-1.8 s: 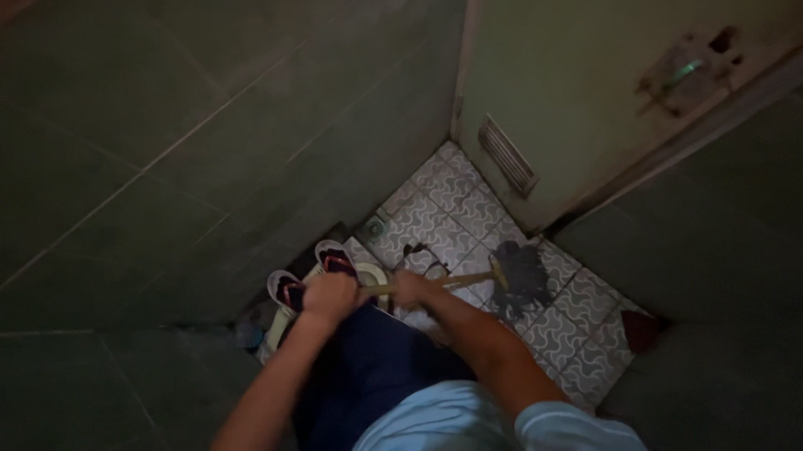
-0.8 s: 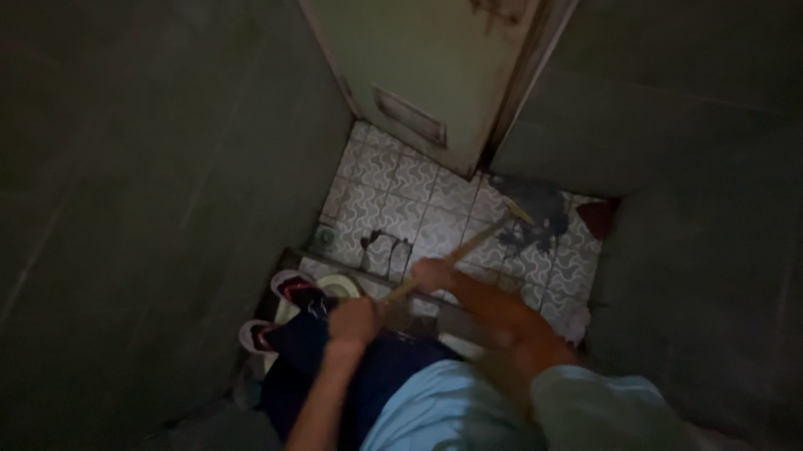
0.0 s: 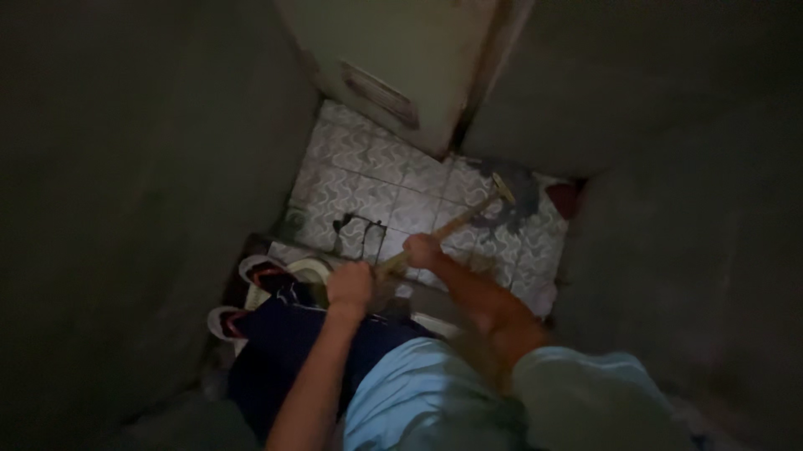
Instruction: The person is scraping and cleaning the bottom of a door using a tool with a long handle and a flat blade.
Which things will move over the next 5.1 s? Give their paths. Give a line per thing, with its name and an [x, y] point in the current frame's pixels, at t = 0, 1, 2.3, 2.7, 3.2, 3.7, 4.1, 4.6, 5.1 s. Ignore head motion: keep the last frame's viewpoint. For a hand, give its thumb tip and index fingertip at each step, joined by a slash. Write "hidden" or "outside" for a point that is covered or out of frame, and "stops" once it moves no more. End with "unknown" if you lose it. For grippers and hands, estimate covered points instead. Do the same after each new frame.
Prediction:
wooden-handled mop with gray rag head: [470, 214] [374, 244] [267, 216] [261, 204] [261, 181] [285, 197] [291, 208] [302, 165] [294, 152]
left hand: [376, 276]/[362, 279] [281, 316]/[255, 329] [249, 313]/[248, 326] [237, 289]/[230, 307] [255, 267]/[253, 279] [309, 285]/[317, 283] [302, 291]/[307, 281] [339, 238]/[340, 236] [325, 233]/[326, 225]
right hand: [405, 261]/[409, 255] [322, 301]/[327, 291] [280, 272]/[274, 267] [278, 256]/[280, 253] [277, 234]/[271, 226] [300, 248]/[297, 241] [302, 248]/[295, 241] [315, 207]/[315, 201] [300, 199]/[297, 189]

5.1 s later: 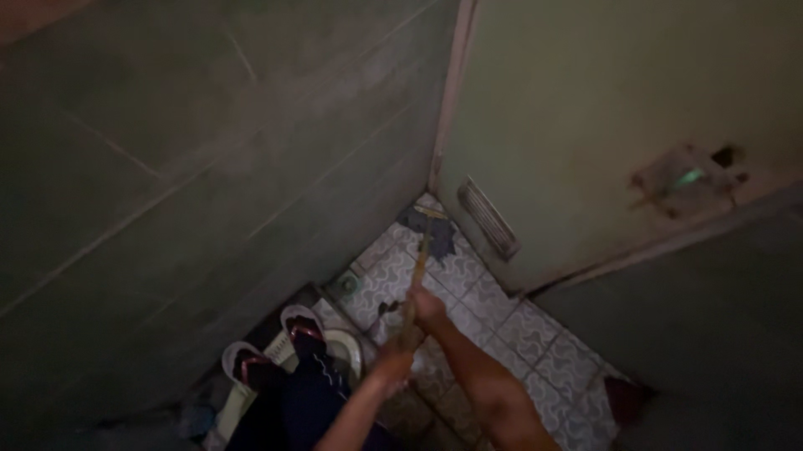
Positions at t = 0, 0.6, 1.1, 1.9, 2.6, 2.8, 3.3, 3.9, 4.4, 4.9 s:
wooden-handled mop with gray rag head: [423, 257] [429, 289] [422, 290] [448, 254] [441, 250] [429, 267] [400, 330] [499, 392] [534, 408] [436, 359]
left hand: [415, 350]/[416, 339] [434, 351]/[426, 342] [465, 300]/[452, 321] [517, 144]/[514, 165] [482, 148]/[483, 165] [435, 190]/[437, 208] [319, 394]/[324, 393] [424, 418]/[422, 414] [476, 439]/[474, 428] [323, 408]/[321, 405]
right hand: [405, 301]/[406, 290] [410, 314]/[414, 305] [423, 286]/[411, 298] [463, 194]/[457, 192] [450, 199]/[445, 194] [413, 217]/[412, 210] [331, 375]/[344, 367] [408, 388]/[425, 387] [452, 402]/[462, 401] [344, 381]/[346, 372]

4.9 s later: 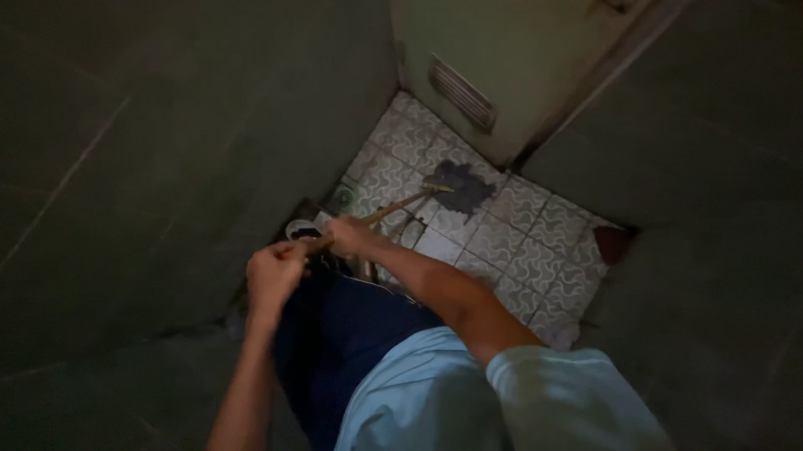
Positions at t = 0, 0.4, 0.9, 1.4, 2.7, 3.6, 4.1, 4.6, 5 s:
wooden-handled mop with gray rag head: [401, 204] [429, 218] [534, 253] [457, 236] [368, 188] [367, 169] [374, 179] [358, 195] [359, 182]
left hand: [300, 242]/[301, 246] [341, 248]/[328, 252] [429, 260]/[416, 265] [334, 244]/[315, 254] [350, 258]/[357, 260] [377, 244]/[382, 247] [357, 277]/[358, 283] [380, 276]/[385, 283] [377, 225]/[386, 227]
right hand: [332, 247]/[333, 241] [352, 249]/[358, 246] [431, 268]/[452, 267] [356, 259]/[360, 254] [350, 247]/[342, 240] [363, 203]/[356, 214] [351, 232]/[347, 243] [359, 240]/[356, 249] [358, 205]/[359, 214]

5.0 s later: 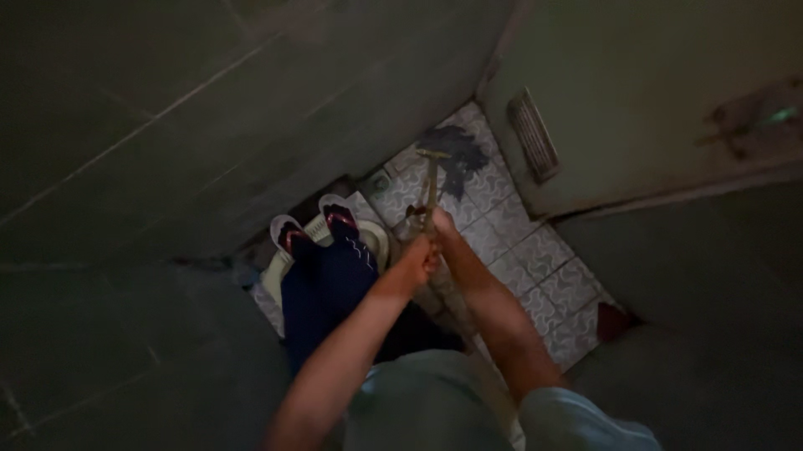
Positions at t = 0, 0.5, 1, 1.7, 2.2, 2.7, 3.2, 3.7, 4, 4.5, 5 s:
wooden-handled mop with gray rag head: [432, 188] [415, 205] [441, 149] [447, 148] [438, 182] [457, 163] [446, 165] [403, 208] [395, 213] [440, 176] [436, 187]
left hand: [431, 235]/[439, 240] [388, 259]/[387, 267] [426, 209]/[426, 211] [420, 196]/[422, 200] [407, 195]/[406, 202] [431, 192]/[433, 200] [408, 208]/[411, 216] [349, 232]/[349, 236] [335, 238]/[329, 250] [394, 209]/[397, 214] [386, 212]/[392, 219]
right hand: [420, 208]/[417, 216] [377, 234]/[378, 237] [409, 181]/[411, 176] [415, 184]/[415, 171] [430, 189]/[422, 186] [435, 171]/[425, 172] [408, 212]/[407, 187] [363, 227]/[363, 225] [358, 237]/[352, 227] [403, 200]/[402, 188] [399, 218]/[399, 201]

